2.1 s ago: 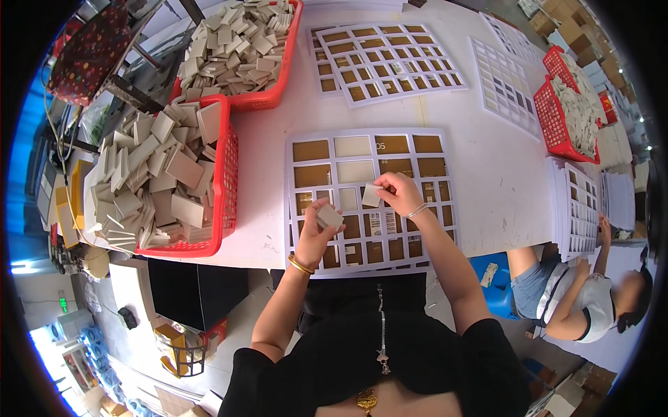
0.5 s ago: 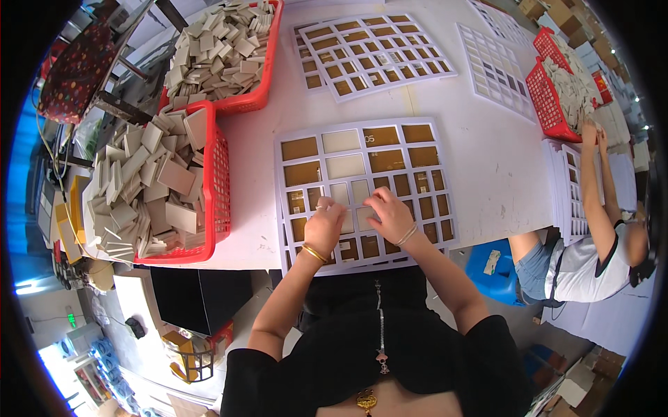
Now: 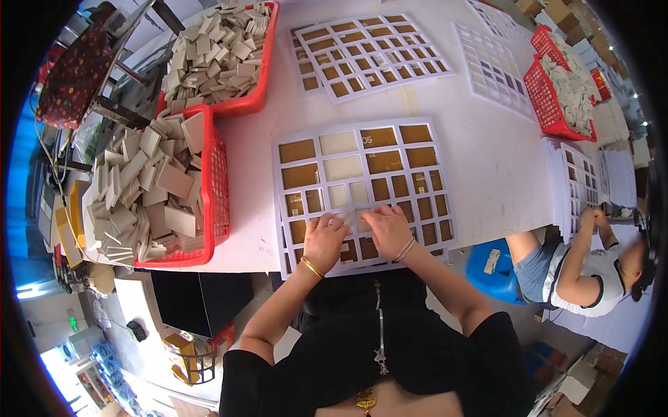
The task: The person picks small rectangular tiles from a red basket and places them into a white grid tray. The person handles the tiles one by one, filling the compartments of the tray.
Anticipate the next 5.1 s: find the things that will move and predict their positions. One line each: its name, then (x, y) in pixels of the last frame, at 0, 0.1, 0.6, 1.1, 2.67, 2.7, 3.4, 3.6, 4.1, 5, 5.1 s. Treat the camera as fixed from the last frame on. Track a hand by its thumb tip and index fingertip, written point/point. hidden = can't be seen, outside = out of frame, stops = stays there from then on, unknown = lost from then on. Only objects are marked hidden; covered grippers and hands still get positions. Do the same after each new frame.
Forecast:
white grid tray: (361, 193) (361, 193) (362, 193) (488, 180) (493, 188) stops
small beige tile: (358, 193) (358, 193) (358, 193) (491, 182) (499, 188) stops
small beige tile: (342, 221) (343, 224) (343, 224) (474, 208) (486, 209) stops
small beige tile: (362, 220) (363, 220) (363, 220) (490, 209) (499, 211) stops
large beige tile: hidden hidden hidden hidden hidden hidden (357, 240) (356, 243) (355, 233) (334, 152) (334, 152)
large beige tile: hidden hidden hidden hidden hidden hidden (349, 226) (347, 228) (336, 224) (313, 215) (316, 209)
left hand: (336, 238)/(347, 229) (324, 232)/(333, 218) (293, 240)/(287, 225) (413, 225)/(414, 193) (164, 139)/(157, 137) (159, 139)/(152, 137) (343, 231)/(345, 215) (341, 233)/(342, 217) (330, 224)/(328, 217) (303, 224)/(291, 208) (307, 221)/(294, 204)
right hand: (376, 230)/(365, 218) (385, 220)/(377, 203) (444, 199)/(451, 197) (555, 206)/(567, 208) (427, 191)/(429, 177) (424, 192)/(426, 178) (349, 239)/(352, 211) (350, 229)/(357, 211) (354, 221)/(364, 209) (346, 151)/(344, 139) (345, 155)/(340, 145)

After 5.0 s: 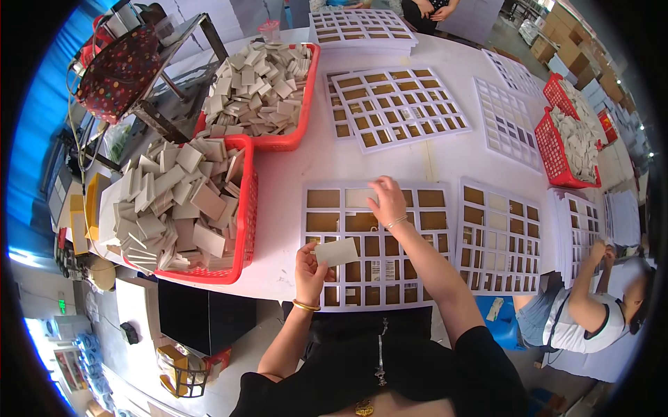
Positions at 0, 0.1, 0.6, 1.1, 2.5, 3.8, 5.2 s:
large beige tile: (336, 252) (340, 247) (368, 218) (358, 220) stops
small beige tile: hidden hidden hidden hidden hidden (303, 279) (389, 250)
left hand: (325, 260)/(315, 244) (329, 257)/(318, 240) (336, 247)/(325, 225) (353, 242)/(358, 232) (233, 104)/(234, 91) (238, 297)/(244, 301) (245, 109)/(240, 92)
right hand: (370, 197)/(369, 186) (368, 201)/(365, 191) (375, 215)/(375, 209) (373, 224)/(368, 213) (377, 239)/(373, 231) (313, 282)/(318, 274) (393, 254)/(401, 254)

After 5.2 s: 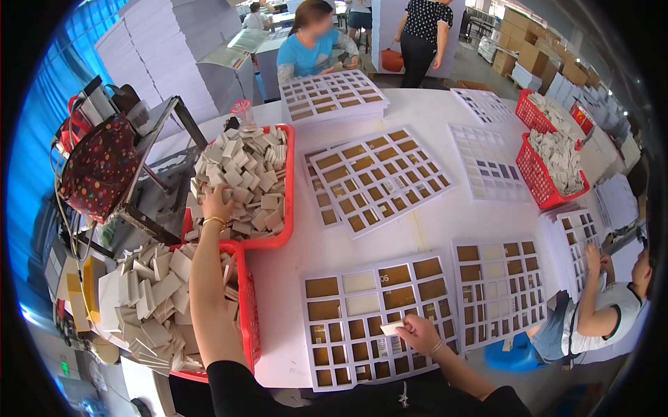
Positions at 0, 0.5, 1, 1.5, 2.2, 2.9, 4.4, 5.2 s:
small beige tile: (392, 328) (403, 314) (373, 321) (356, 327) stops
handful of small beige tiles: hidden (203, 186) (266, 232) (335, 367) (351, 368) (355, 367) (342, 376) (331, 379)
left hand: (229, 202)/(222, 185) (216, 181)/(208, 179) (243, 214)/(264, 218) (316, 351)/(333, 351) (339, 351)/(351, 349) (344, 348)/(359, 348) (334, 358)/(347, 358) (323, 356)/(336, 355)
right hand: (397, 330)/(404, 328) (408, 316)/(411, 303) (379, 318)/(383, 310) (359, 323)/(357, 317) (382, 325)/(377, 316) (356, 357)/(351, 340) (386, 327)/(378, 320) (391, 340)/(387, 336)

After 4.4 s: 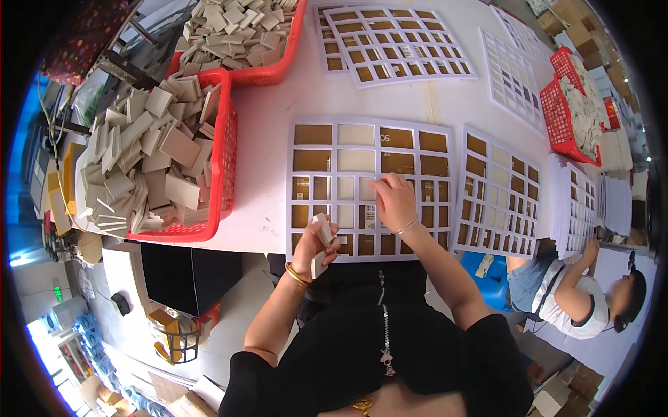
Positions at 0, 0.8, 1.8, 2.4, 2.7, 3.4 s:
white grid tray: (371, 189) (371, 189) (371, 189) (377, 189) (445, 195) (516, 200)
large beige tile: (356, 134) (356, 134) (356, 134) (356, 134) (444, 142) (515, 164)
large beige tile: (356, 161) (356, 161) (356, 161) (356, 161) (442, 165) (514, 181)
small beige tile: (345, 188) (345, 188) (345, 188) (345, 188) (432, 188) (507, 199)
handful of small beige tiles: (322, 242) (308, 244) (262, 220) hidden hidden hidden
small beige tile: (366, 189) (364, 187) (364, 187) (364, 187) (447, 193) (518, 201)
small beige tile: (345, 216) (345, 216) (345, 216) (345, 216) (427, 216) (505, 219)
small beige tile: hidden (373, 214) (357, 218) (372, 215) (442, 220) (517, 220)
left hand: (316, 217)/(331, 221) (304, 213)/(318, 215) (268, 217)/(266, 212) (285, 215)/(288, 213) (371, 203)/(373, 202) (312, 80)/(313, 81)
right hand: (379, 193)/(373, 183) (382, 211)/(379, 204) (368, 218)/(363, 213) (445, 204)/(461, 191) (509, 205)/(518, 205) (463, 112)/(469, 106)

